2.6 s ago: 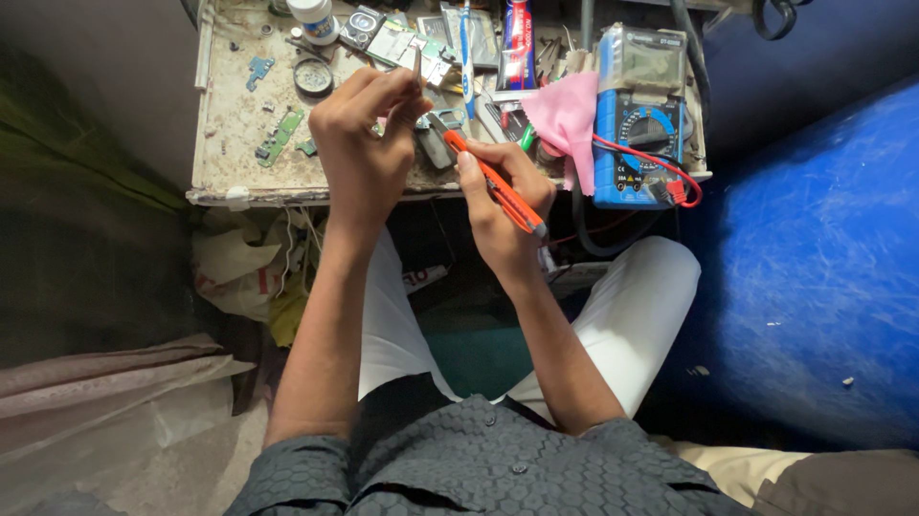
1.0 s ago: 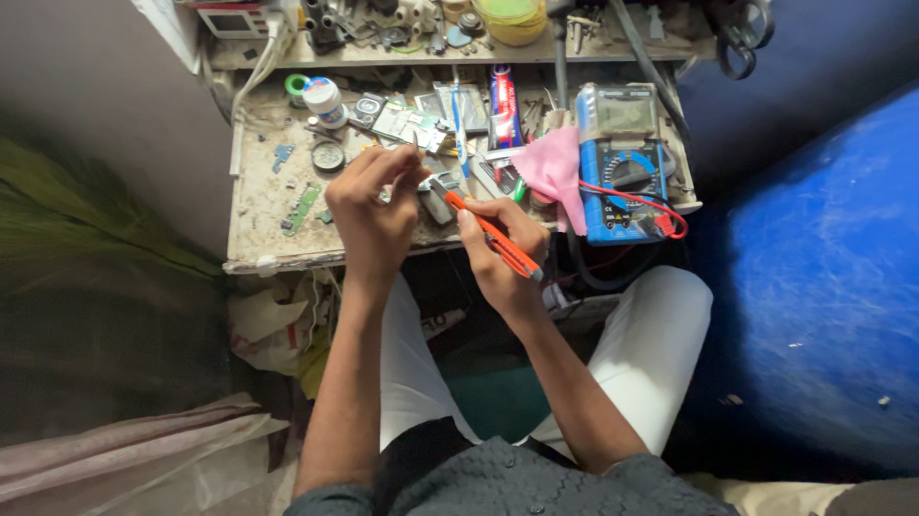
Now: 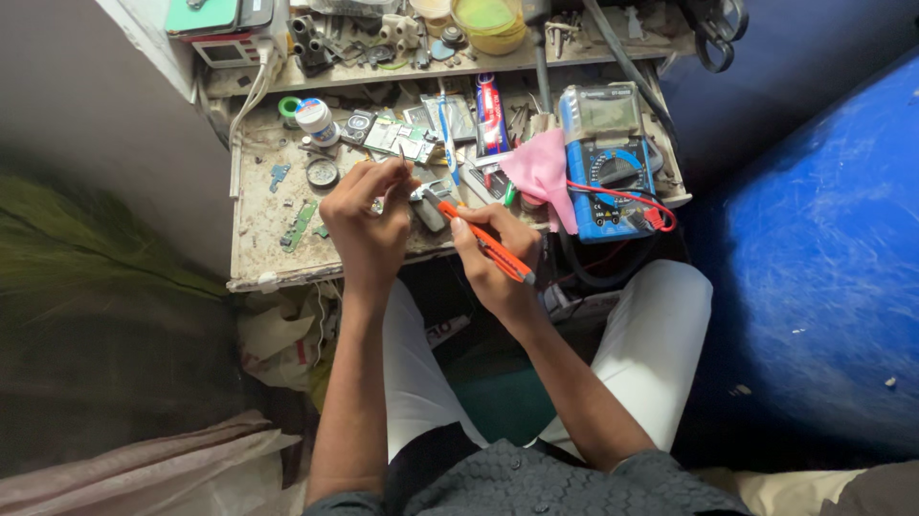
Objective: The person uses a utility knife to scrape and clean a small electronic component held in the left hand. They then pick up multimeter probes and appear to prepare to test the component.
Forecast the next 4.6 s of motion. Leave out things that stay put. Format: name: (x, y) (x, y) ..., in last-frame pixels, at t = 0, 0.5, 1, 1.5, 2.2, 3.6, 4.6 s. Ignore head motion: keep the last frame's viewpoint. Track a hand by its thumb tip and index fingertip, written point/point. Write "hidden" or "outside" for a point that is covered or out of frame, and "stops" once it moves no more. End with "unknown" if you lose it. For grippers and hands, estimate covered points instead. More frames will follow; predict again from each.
metal tweezers: (402, 158) (401, 160) (401, 159) (406, 161) (366, 159) (401, 155) (402, 151)
left hand: (405, 178)/(408, 163) (407, 175)/(408, 163) (407, 175)/(406, 163) (408, 179)/(410, 166) (391, 167)/(382, 158) (410, 174)/(409, 165) (411, 170)/(414, 154)

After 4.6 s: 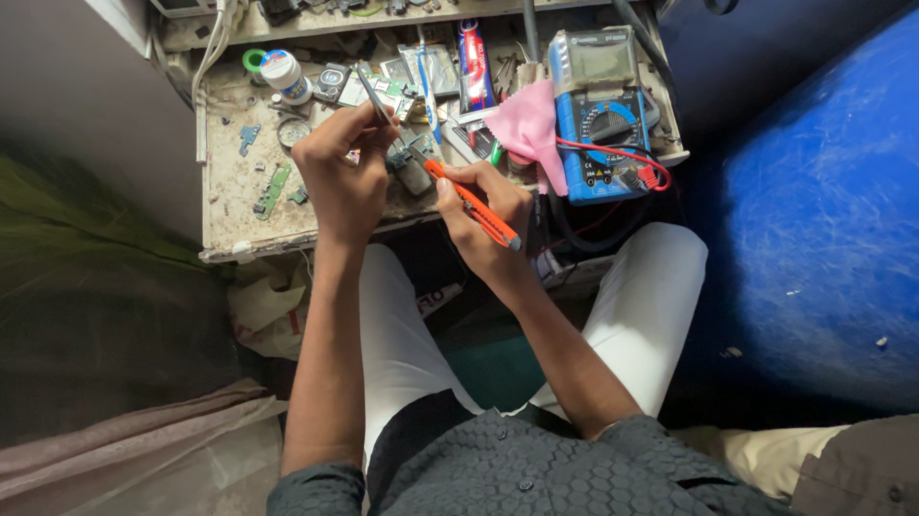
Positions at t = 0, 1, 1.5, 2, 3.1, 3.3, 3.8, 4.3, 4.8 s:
metal tweezers: (376, 103) (343, 126) (350, 125) (357, 111) (382, 103) (379, 101) (381, 106) (376, 103) (386, 108)
left hand: (387, 125)/(389, 106) (362, 139)/(354, 130) (378, 138)/(367, 132) (382, 131)/(367, 117) (389, 125)/(394, 108) stops

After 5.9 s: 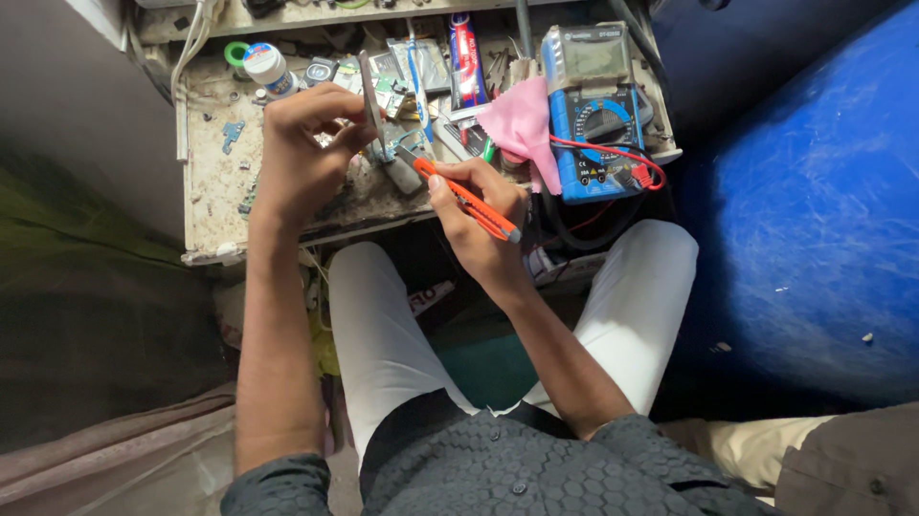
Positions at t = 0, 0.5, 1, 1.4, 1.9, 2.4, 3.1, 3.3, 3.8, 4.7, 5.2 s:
metal tweezers: (372, 103) (380, 99) (367, 88) (364, 89) (368, 96) (374, 96) (377, 94) (373, 100) (335, 79) (356, 92) (359, 97)
left hand: (371, 128)/(368, 117) (377, 127)/(374, 36) (372, 128)/(399, 83) (376, 120)/(396, 91) (382, 133)/(400, 99) (377, 123)/(411, 110) (367, 124)/(415, 96) (377, 134)/(410, 100) (353, 108)/(369, 68) (367, 122)/(392, 94) (366, 130)/(398, 101)

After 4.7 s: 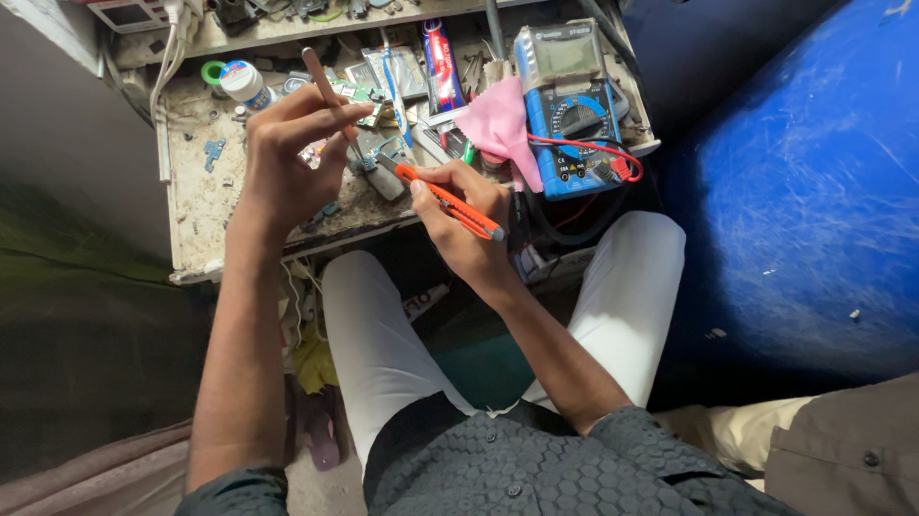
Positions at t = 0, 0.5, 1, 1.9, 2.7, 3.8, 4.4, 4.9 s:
left hand: (347, 132)/(370, 104) (347, 141)/(376, 110) (360, 144)/(376, 113) (358, 137)/(369, 110) (354, 130)/(296, 54) (357, 134)/(317, 65) stops

